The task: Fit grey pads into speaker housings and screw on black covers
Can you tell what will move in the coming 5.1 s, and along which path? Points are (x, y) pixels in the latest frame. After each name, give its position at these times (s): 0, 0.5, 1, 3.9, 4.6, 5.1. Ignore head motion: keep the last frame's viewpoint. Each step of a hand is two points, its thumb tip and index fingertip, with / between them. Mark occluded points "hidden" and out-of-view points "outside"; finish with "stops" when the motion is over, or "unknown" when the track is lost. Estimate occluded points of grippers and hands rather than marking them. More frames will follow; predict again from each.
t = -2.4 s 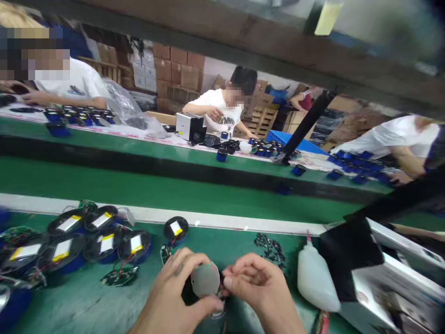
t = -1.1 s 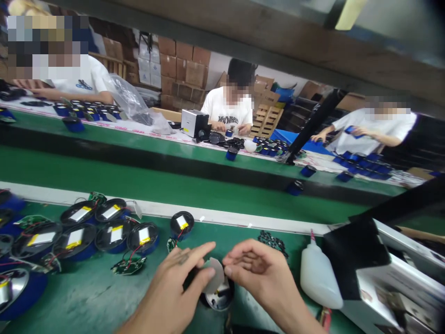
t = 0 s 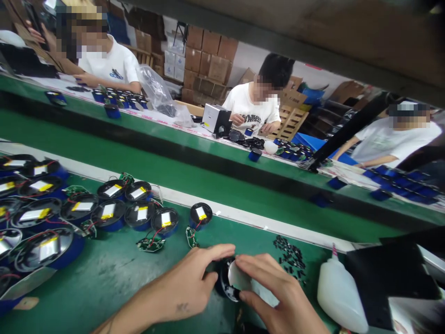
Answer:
left hand: (209, 273)/(235, 247) (216, 267)/(238, 257) (226, 274)/(241, 260) unknown
right hand: (244, 288)/(231, 265) (247, 287)/(228, 274) (248, 287)/(230, 272) outside unknown

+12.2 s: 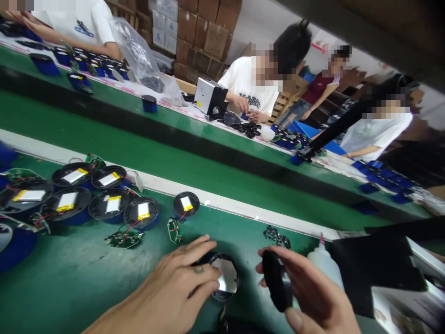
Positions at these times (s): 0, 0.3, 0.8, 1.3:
round black cover: (277, 280) (282, 274) (251, 280) (244, 277)
left hand: (210, 274)/(221, 281) (211, 270)/(224, 280) (206, 275)/(220, 267) (208, 274)/(220, 256)
right hand: (286, 306)/(275, 250) (305, 297)/(266, 239) (245, 283)/(217, 257) (233, 298)/(216, 264)

